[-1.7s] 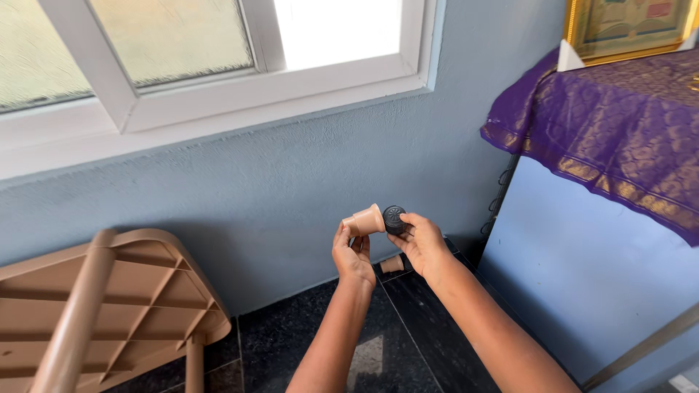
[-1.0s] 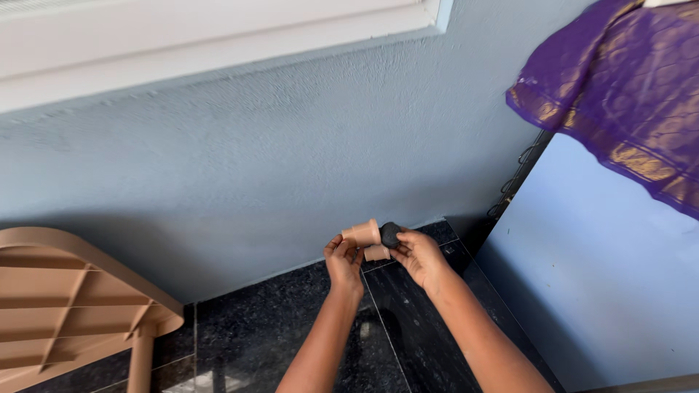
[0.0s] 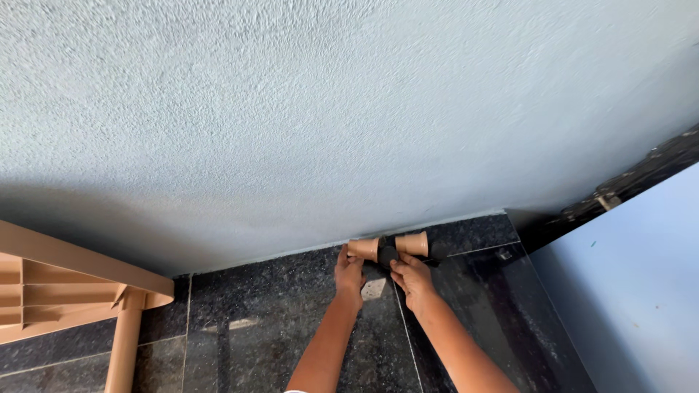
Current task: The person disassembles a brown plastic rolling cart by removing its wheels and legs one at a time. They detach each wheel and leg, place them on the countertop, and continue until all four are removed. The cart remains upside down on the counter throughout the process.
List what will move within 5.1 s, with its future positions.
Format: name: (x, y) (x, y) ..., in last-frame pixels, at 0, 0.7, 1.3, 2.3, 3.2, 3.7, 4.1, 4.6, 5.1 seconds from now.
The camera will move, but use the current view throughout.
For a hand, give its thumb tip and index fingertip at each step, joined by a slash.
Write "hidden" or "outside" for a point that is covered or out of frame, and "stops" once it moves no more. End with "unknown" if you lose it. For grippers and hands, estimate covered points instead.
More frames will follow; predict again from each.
black caster wheel with tan socket: (372, 250) (372, 248) (370, 267) stops
left hand: (361, 258)/(345, 247) (358, 264)/(344, 253) (347, 270)/(335, 246) (297, 295)/(277, 256) outside/(158, 329) outside outside outside outside
right hand: (393, 263)/(394, 252) (392, 273)/(406, 261) (373, 281)/(393, 259) (339, 290)/(367, 258) (249, 367)/(291, 310) outside/(273, 340) outside outside outside

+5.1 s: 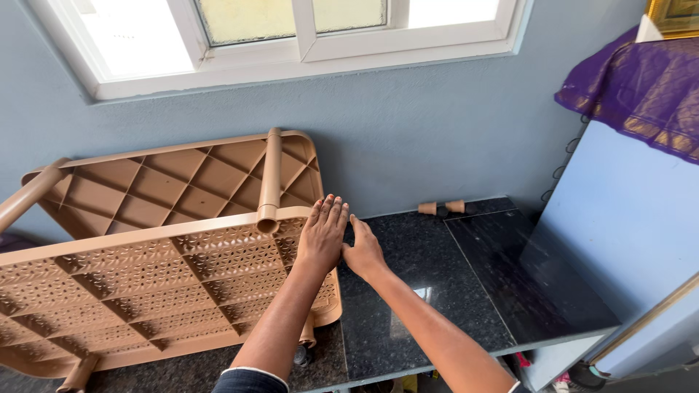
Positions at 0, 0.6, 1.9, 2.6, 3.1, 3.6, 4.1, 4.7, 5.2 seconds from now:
brown plastic rolling cart: (169, 246) (163, 246) (157, 246) (173, 236) (200, 235) (194, 211) (155, 198) (170, 207) (283, 196)
left hand: (339, 229)/(345, 199) (342, 233)/(342, 212) (351, 232)/(343, 233) (355, 148)/(344, 128) outside/(266, 9) outside (299, 44)/(300, 62) (279, 65)/(288, 73) outside
right hand: (341, 244)/(356, 215) (324, 246)/(338, 236) (342, 232)/(351, 233) (364, 129)/(362, 135) (283, 18)/(275, 7) (308, 63)/(319, 56) (317, 76)/(330, 67) (348, 146)/(368, 121) (393, 62)/(404, 25)

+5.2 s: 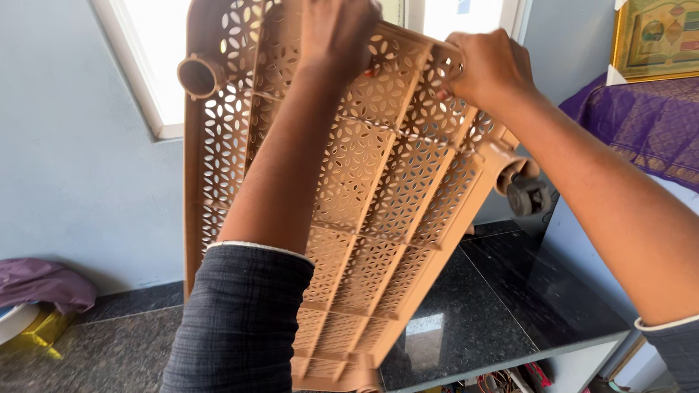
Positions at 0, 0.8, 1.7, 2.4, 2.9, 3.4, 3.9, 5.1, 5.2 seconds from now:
brown plastic rolling cart: (344, 196) (325, 202) (291, 186) (280, 179) (288, 199) (273, 204) (280, 219) (276, 254) (275, 254)
left hand: (347, 34)/(363, 28) (285, 70)/(289, 38) (459, 74)/(455, 76) (410, 119)/(420, 90) (378, 80)/(362, 68) (256, 60)/(252, 66) (186, 143)/(181, 135) (128, 272)/(95, 240) (134, 282)/(100, 249)
right hand: (439, 88)/(447, 62) (422, 45)/(410, 32) (490, 78)/(447, 87) (401, 195)/(409, 183) (370, 181)/(380, 178) (342, 150)/(354, 128) (296, 176)/(299, 162) (281, 237)/(272, 232) (280, 239)/(271, 234)

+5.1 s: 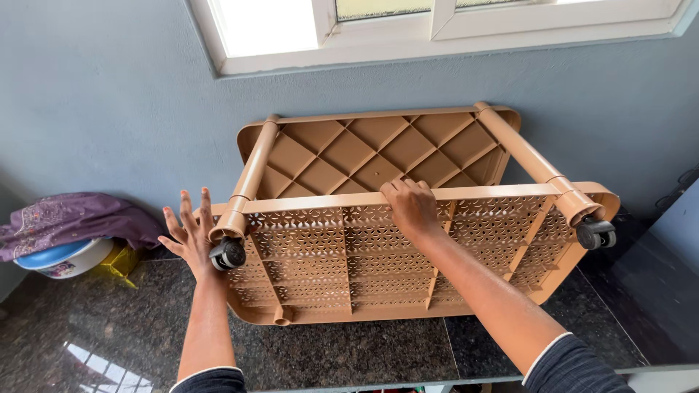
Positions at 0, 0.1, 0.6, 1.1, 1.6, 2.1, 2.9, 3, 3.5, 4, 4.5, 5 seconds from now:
brown plastic rolling cart: (388, 218) (386, 218) (387, 224) (380, 219) (394, 216) (399, 219) (416, 217) (416, 217) (409, 219) (407, 219) stops
left hand: (233, 224)/(205, 190) (238, 234)/(208, 199) (211, 246)/(229, 210) (284, 207)/(299, 192) (395, 208)/(408, 185) (455, 213)/(475, 190) (515, 207)/(540, 184) (524, 210)/(546, 184) (529, 211)/(559, 181) (541, 204)/(563, 183) (553, 202)/(560, 183) (557, 201)/(562, 183)
right hand: (396, 201)/(387, 195) (394, 203)/(386, 197) (392, 204)/(386, 202) (389, 218)/(388, 190) (455, 207)/(461, 181) (553, 210)/(560, 187) (570, 195)/(586, 186) (570, 197)/(589, 189) (562, 211)/(583, 190) (562, 211)/(582, 188) (560, 211)/(581, 193) (562, 215)/(587, 186)

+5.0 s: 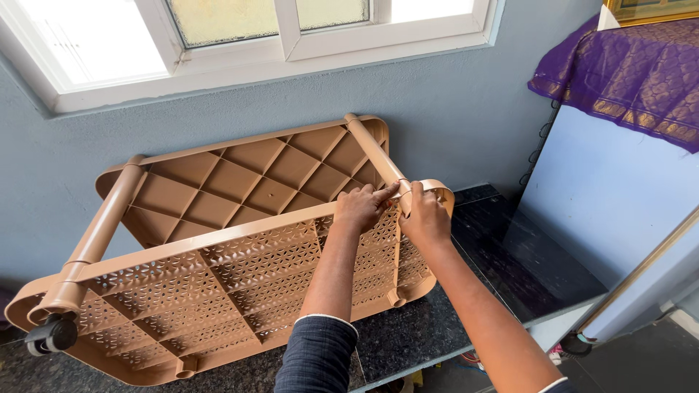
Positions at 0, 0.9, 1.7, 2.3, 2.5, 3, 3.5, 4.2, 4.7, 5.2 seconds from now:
right hand: (400, 216)/(416, 185) (399, 207)/(421, 191) (399, 211)/(417, 195) (398, 210)/(419, 196) (399, 212)/(419, 195) (399, 211)/(419, 196) (399, 212)/(418, 197) (399, 216)/(413, 195) (398, 216)/(416, 200) (398, 216)/(417, 199)

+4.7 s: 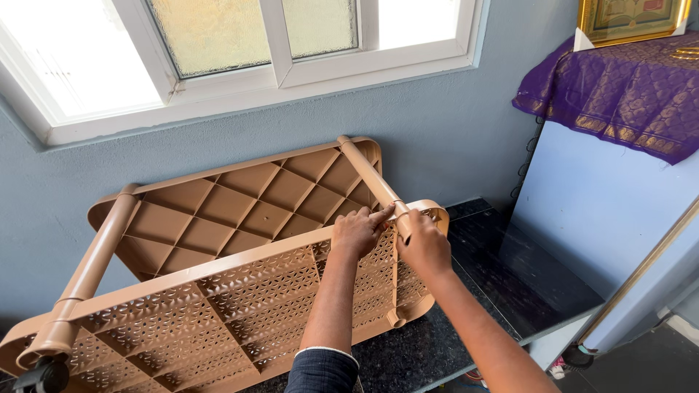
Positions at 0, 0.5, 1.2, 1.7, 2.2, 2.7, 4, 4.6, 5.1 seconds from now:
right hand: (398, 235)/(414, 219) (398, 235)/(416, 218) (398, 241)/(413, 218) (395, 244)/(401, 206) (398, 239)/(409, 210) (399, 242)/(406, 210) (398, 230)/(415, 210) (396, 229)/(415, 209) (396, 228)/(420, 206)

